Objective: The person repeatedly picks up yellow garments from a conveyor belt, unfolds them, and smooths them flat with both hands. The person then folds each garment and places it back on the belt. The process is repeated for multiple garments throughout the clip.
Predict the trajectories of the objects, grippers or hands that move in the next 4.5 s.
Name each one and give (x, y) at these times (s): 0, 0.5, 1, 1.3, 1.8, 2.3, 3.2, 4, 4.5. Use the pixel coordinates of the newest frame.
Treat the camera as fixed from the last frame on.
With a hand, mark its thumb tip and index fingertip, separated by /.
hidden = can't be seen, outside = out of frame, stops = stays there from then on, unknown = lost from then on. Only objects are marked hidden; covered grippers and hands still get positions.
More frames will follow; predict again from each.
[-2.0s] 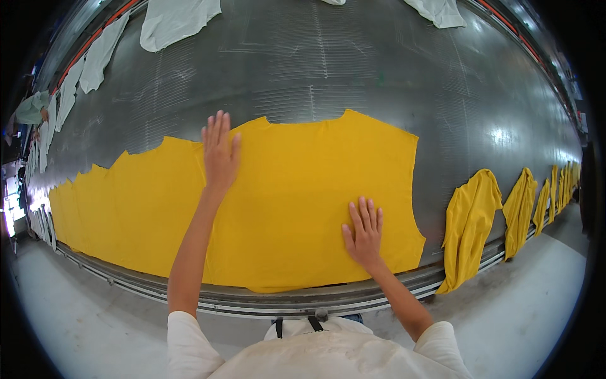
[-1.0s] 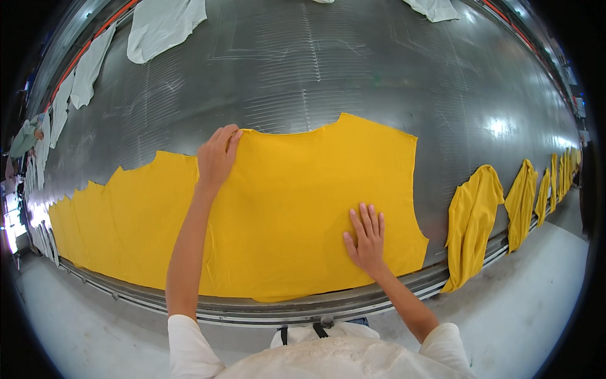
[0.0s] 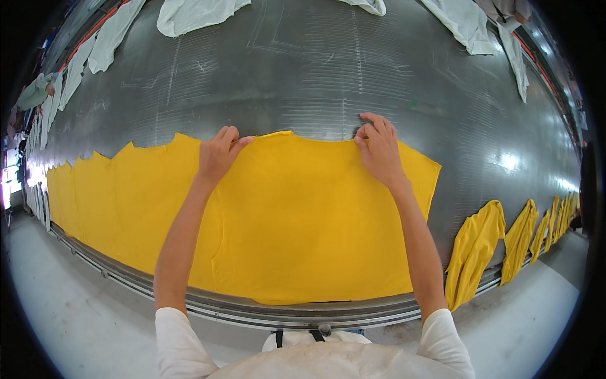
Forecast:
left hand: (249, 139)/(234, 140) (289, 162)/(260, 133) (322, 158)/(301, 121) (324, 176)/(301, 143) (330, 155)/(336, 119) (318, 191)/(305, 160) (356, 174)/(347, 136) (338, 188)/(327, 153) (337, 185)/(328, 153)
right hand: (360, 139)/(360, 137) (351, 149)/(355, 133) (355, 162)/(364, 143) (330, 197)/(338, 162) (346, 162)/(358, 128) (311, 200)/(310, 158) (356, 137)/(358, 128) (377, 155)/(383, 138) (380, 139)/(381, 134)

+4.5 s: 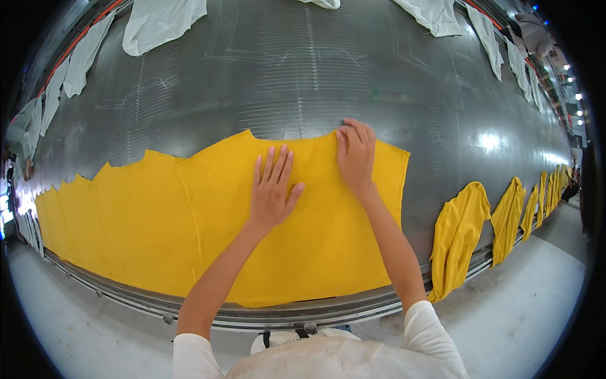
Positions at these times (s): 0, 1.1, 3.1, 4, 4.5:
left hand: (302, 185)/(290, 154) (318, 163)/(313, 131) (377, 279)/(383, 259) (190, 169)/(189, 170) (187, 167)/(178, 164)
right hand: (342, 134)/(342, 129) (321, 171)/(329, 134) (377, 223)/(386, 210) (255, 143)/(256, 133) (257, 127)/(262, 127)

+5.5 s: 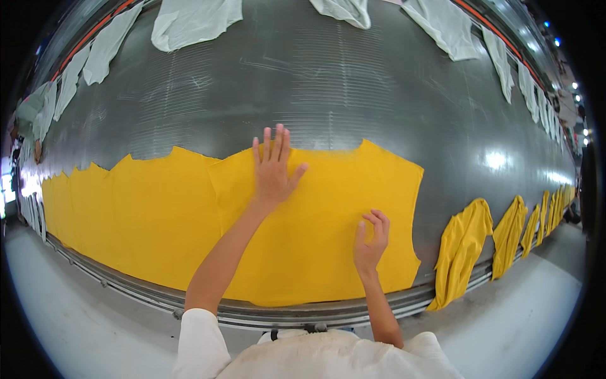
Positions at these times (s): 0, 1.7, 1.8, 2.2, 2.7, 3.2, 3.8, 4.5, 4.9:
left hand: (305, 164)/(285, 132) (255, 265)/(237, 248) (257, 263)/(239, 246) (334, 306)/(333, 295) (385, 333)/(387, 328) (418, 337)/(418, 331) (452, 316)/(452, 311) (453, 294)/(450, 290) (460, 291)/(457, 288)
right hand: (362, 223)/(366, 217) (376, 333)/(375, 331) (387, 333)/(386, 329) unknown

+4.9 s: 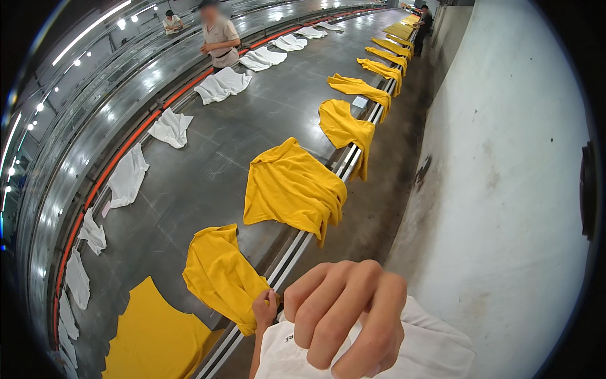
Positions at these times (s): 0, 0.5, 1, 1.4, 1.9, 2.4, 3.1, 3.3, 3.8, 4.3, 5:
yellow sleeveless shirt panel: (225, 277) (231, 276) (237, 276) (236, 304) (225, 302) (202, 331) (176, 271) (142, 230) (174, 253) (212, 278) (209, 267)
left hand: (273, 292)/(272, 291) (241, 305)/(237, 311) (239, 300)/(232, 291) (196, 333)/(200, 307) (186, 364)/(188, 342) outside/(166, 375) (93, 309)/(94, 307) (79, 296)/(75, 290) (138, 327)/(130, 317) (197, 354)/(189, 351) (208, 337)/(217, 341)
right hand: outside/(340, 378) (289, 280)/(294, 279) (273, 289)/(274, 301) (281, 273)/(270, 279) (271, 234)/(264, 235) (298, 182)/(291, 163) (200, 139)/(198, 130) (185, 124)/(184, 113) (222, 175)/(217, 164) (286, 229)/(283, 223) (259, 265)/(268, 266)

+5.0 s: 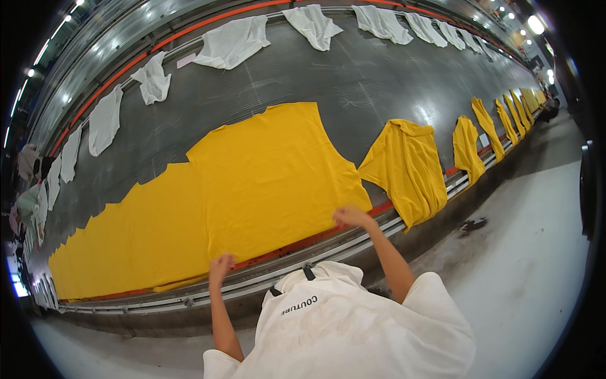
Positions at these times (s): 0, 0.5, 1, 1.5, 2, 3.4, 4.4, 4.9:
left hand: (227, 252)/(232, 259) (201, 232)/(202, 237) (182, 237)/(185, 239) (187, 247)/(190, 249) (191, 253)/(195, 256) (195, 251)/(197, 255) (199, 255)/(200, 261) (199, 257)/(201, 264)
right hand: (333, 214)/(337, 218) (353, 172)/(359, 169) (373, 169)/(374, 169) (380, 178)/(381, 177) (382, 181)/(382, 180) (369, 189)/(371, 188) (368, 190)/(370, 188) (378, 181)/(381, 179)

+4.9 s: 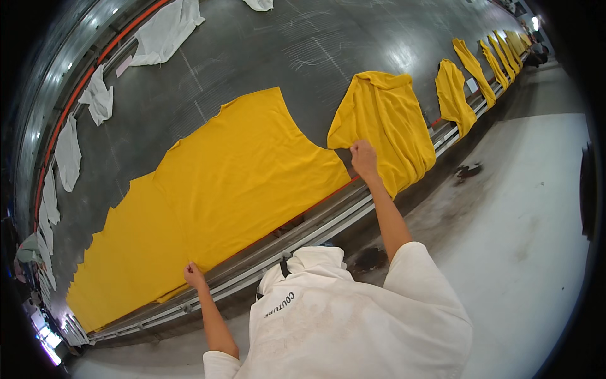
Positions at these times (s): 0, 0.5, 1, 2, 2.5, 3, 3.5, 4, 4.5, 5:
yellow sleeveless shirt panel: (244, 176) (248, 175) (236, 178) (231, 172) (230, 173) (226, 172) (230, 173) (230, 172) (235, 174) (235, 174)
yellow sleeveless shirt panel: (384, 127) (396, 117) stops
left hand: (189, 260)/(193, 266) (190, 261)/(194, 266) (174, 237)/(175, 239) (175, 146)/(173, 151) (175, 143)/(173, 147) (192, 149)/(188, 142) (196, 128)/(194, 129) (195, 132)/(192, 134) (217, 164)/(212, 139) (233, 173)/(229, 148)
right hand: (354, 148)/(357, 145) (336, 149)/(340, 145) (279, 117)/(278, 111) (232, 101)/(233, 100) (235, 101)/(235, 100) (224, 120)/(218, 115) (216, 118)/(216, 117) (216, 118)/(216, 116) (230, 164)/(215, 144) (244, 162)/(231, 142)

